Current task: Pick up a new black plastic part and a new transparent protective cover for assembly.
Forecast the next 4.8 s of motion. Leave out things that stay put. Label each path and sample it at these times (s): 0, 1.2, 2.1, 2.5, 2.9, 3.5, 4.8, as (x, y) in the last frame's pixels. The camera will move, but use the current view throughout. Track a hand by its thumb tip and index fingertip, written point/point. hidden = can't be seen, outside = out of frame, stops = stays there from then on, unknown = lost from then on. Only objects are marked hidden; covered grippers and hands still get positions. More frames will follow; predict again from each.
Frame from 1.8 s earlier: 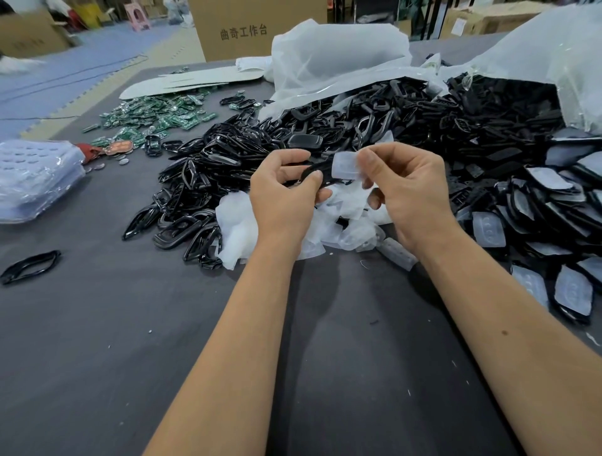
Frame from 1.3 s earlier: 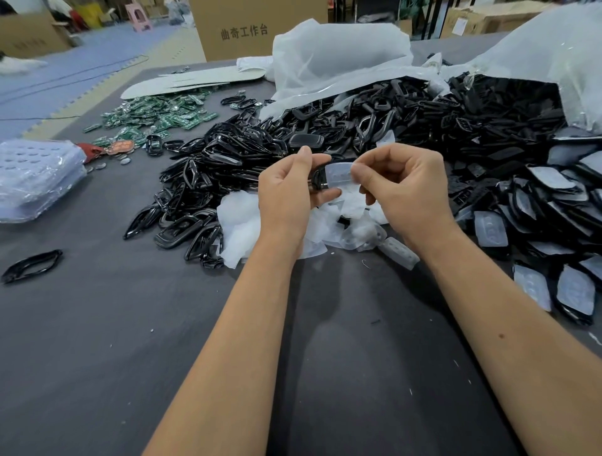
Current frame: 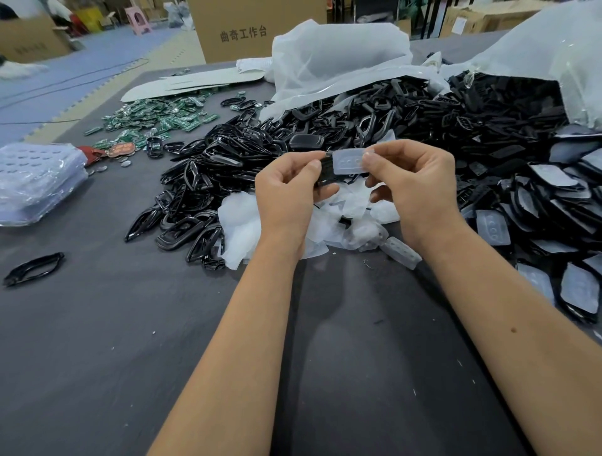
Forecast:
black key fob shell: (328, 168) (328, 160) (303, 157) (305, 155) (335, 154) (325, 161) (334, 176)
translucent protective cover: (349, 161) (346, 171) (345, 196) (371, 168) (365, 166) (391, 151) (342, 174)
left hand: (314, 169)/(326, 161) (325, 174)/(322, 156) (298, 169)/(294, 155) (300, 168)/(296, 152) (326, 171)/(323, 152) (317, 177)/(314, 158) (312, 153)/(336, 163)
right hand: (364, 160)/(366, 158) (360, 167)/(364, 166) (341, 204)/(327, 188) (344, 166)/(362, 176) (361, 151)/(354, 162) (391, 149)/(396, 154) (353, 171)/(365, 175)

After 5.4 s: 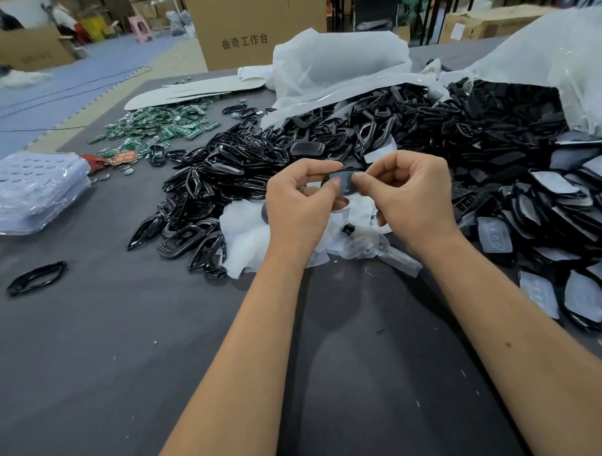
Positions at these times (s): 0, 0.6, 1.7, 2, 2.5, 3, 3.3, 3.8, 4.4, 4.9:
black key fob shell: (340, 182) (342, 183) (349, 184) (349, 185) (343, 184) (340, 186) (344, 189) (326, 184) (337, 175) (331, 171)
translucent protective cover: (343, 181) (344, 182) (349, 184) (349, 185) (346, 183) (341, 186) (344, 189) (323, 182) hidden hidden
left hand: (333, 186)/(338, 172) (337, 186)/(335, 176) (345, 189)/(340, 183) (343, 190)/(337, 187) (336, 186)/(332, 184) (339, 190)/(331, 185) (336, 199)/(330, 189) (315, 172)/(322, 181) (330, 176)/(332, 182) (322, 172)/(326, 177)
right hand: (354, 176)/(367, 181) (353, 174)/(368, 182) (351, 182)/(357, 181) (357, 181)/(355, 183) (369, 163)/(359, 193) (352, 174)/(355, 188) (350, 182)/(359, 190) (337, 194)/(330, 179) (353, 183)/(342, 173) (346, 181)/(344, 175)

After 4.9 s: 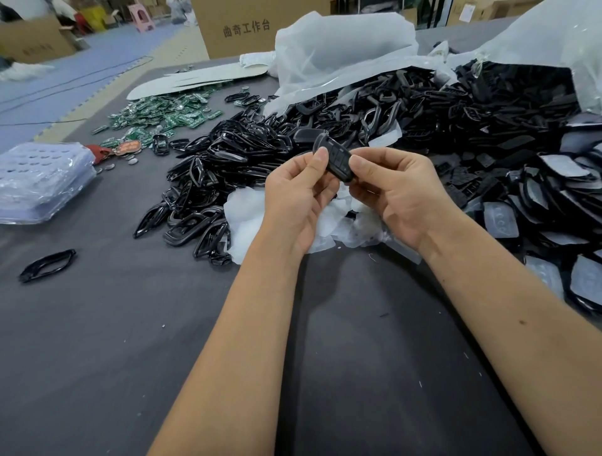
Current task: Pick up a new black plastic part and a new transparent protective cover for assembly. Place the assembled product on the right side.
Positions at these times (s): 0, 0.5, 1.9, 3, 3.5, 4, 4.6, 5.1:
black key fob shell: (335, 157) (334, 163) (567, 170) stops
glossy black key fob frame: hidden hidden hidden hidden (361, 137) (324, 156) (301, 154) (321, 145)
black button insert: hidden hidden hidden hidden hidden (396, 157) (337, 164) (347, 157)
left hand: (326, 158)/(330, 163) (326, 161)/(334, 167) (549, 166)/(579, 137) (345, 155)/(347, 149) (358, 132)/(356, 133) (318, 148)/(332, 133) (319, 167)/(300, 130) (320, 160)/(318, 141)
right hand: (350, 166)/(348, 161) (348, 171)/(346, 164) outside/(589, 143) (369, 165)/(354, 152) (413, 208)/(420, 187) (407, 159)/(415, 161) (346, 176)/(347, 171) (357, 159)/(360, 159)

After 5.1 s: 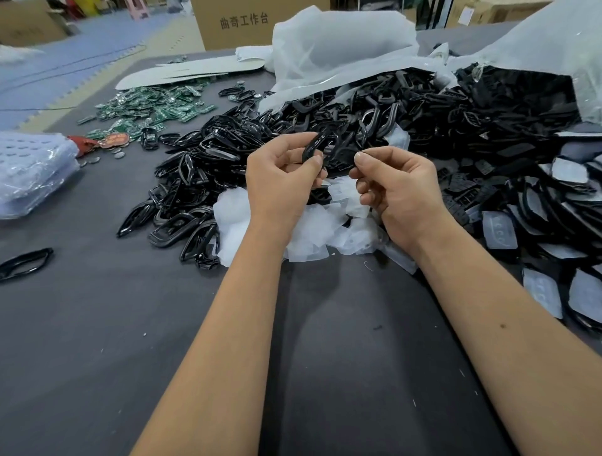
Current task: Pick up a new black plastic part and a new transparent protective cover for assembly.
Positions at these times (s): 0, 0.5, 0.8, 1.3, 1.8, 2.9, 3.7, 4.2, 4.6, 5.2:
glossy black key fob frame: (318, 146) (333, 154) (335, 160) (336, 164) (336, 168) (339, 170) (297, 146) (308, 152) (328, 165) (332, 173)
black button insert: (344, 159) (346, 164) (344, 160) (344, 164) (339, 168) (341, 171) (304, 145) (314, 151) hidden hidden
translucent protective cover: hidden hidden hidden hidden hidden hidden hidden (343, 167) (348, 156) (339, 171)
left hand: (317, 162)/(315, 142) (318, 168)/(325, 149) (332, 171)/(332, 155) (333, 172)/(332, 159) (318, 162)/(334, 159) (333, 177)/(336, 165) (291, 152)/(291, 138) (303, 160)/(303, 140) (328, 171)/(328, 156) (314, 148)/(339, 161)
right hand: (354, 162)/(358, 162) (363, 157)/(360, 160) (353, 161)/(357, 163) (353, 151)/(356, 166) (355, 155)/(354, 170) (345, 171)/(355, 170) (319, 204)/(336, 203) (349, 163)/(357, 166) (360, 150)/(360, 151) (349, 161)/(355, 165)

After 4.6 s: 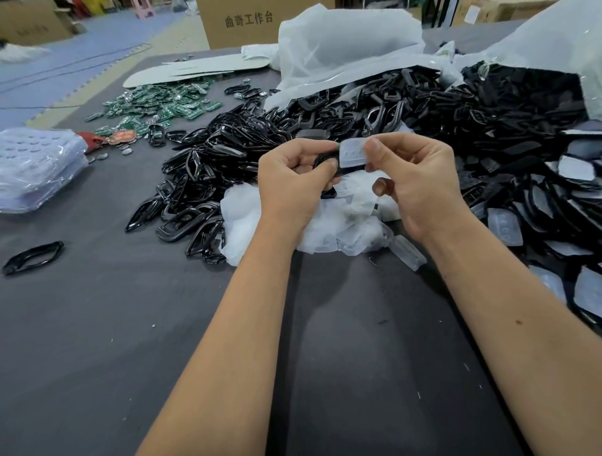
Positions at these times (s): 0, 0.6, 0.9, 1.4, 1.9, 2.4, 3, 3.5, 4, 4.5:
glossy black key fob frame: (333, 162) (338, 170) (340, 169) (344, 168) (344, 170) (343, 169) (344, 170) (347, 167) (349, 168) (345, 173)
translucent protective cover: (354, 152) (344, 168) (346, 168) (345, 168) (345, 170) (344, 169) (345, 170) (347, 169) (349, 169) (347, 174)
left hand: (333, 168)/(334, 153) (320, 145)/(344, 157) (320, 143)/(345, 159) (341, 174)/(345, 158) (338, 175)/(344, 161) (338, 170)/(343, 159) (339, 172)/(343, 159) (340, 168)/(343, 155) (341, 168)/(346, 154) (338, 175)/(343, 161)
right hand: (365, 146)/(365, 148) (354, 158)/(360, 162) (357, 152)/(364, 157) (357, 154)/(365, 160) (356, 158)/(363, 162) (354, 157)/(363, 162) (352, 157)/(364, 163) (353, 164)/(359, 162) (355, 166)/(357, 161) (364, 161)/(363, 162)

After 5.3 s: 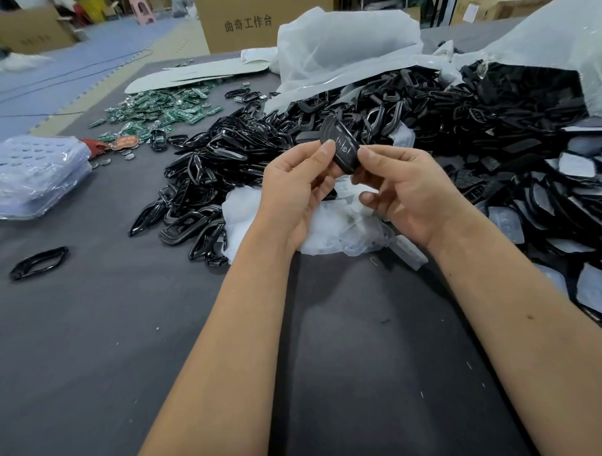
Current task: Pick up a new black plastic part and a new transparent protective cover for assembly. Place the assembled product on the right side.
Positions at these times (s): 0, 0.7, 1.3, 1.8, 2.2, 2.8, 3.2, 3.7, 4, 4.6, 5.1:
glossy black key fob frame: (340, 144) (338, 147) (351, 158) (350, 159) (382, 141) outside outside hidden hidden hidden hidden
black button insert: (343, 147) (342, 151) (353, 158) (352, 160) (384, 142) hidden hidden hidden hidden hidden hidden
glossy black key fob frame: hidden hidden hidden hidden hidden hidden hidden hidden hidden (316, 155) (339, 156)
black button insert: hidden hidden hidden hidden hidden hidden hidden hidden hidden (366, 157) (356, 166)
left hand: (333, 150)/(338, 153) (329, 152)/(336, 155) (343, 159)/(348, 159) (341, 159)/(348, 162) (370, 151)/(368, 149) (564, 177)/(587, 180) (547, 178)/(598, 170) (353, 156)/(359, 156) (346, 156)/(345, 158) (319, 168)/(310, 182) (320, 175)/(329, 163)
right hand: (355, 157)/(348, 157) (351, 168)/(351, 157) (365, 164)/(361, 143) (366, 163)/(362, 142) (391, 158)/(394, 129) outside outside (442, 169)/(414, 164) (419, 171)/(404, 167) (373, 153)/(373, 151) (368, 169)/(373, 163)

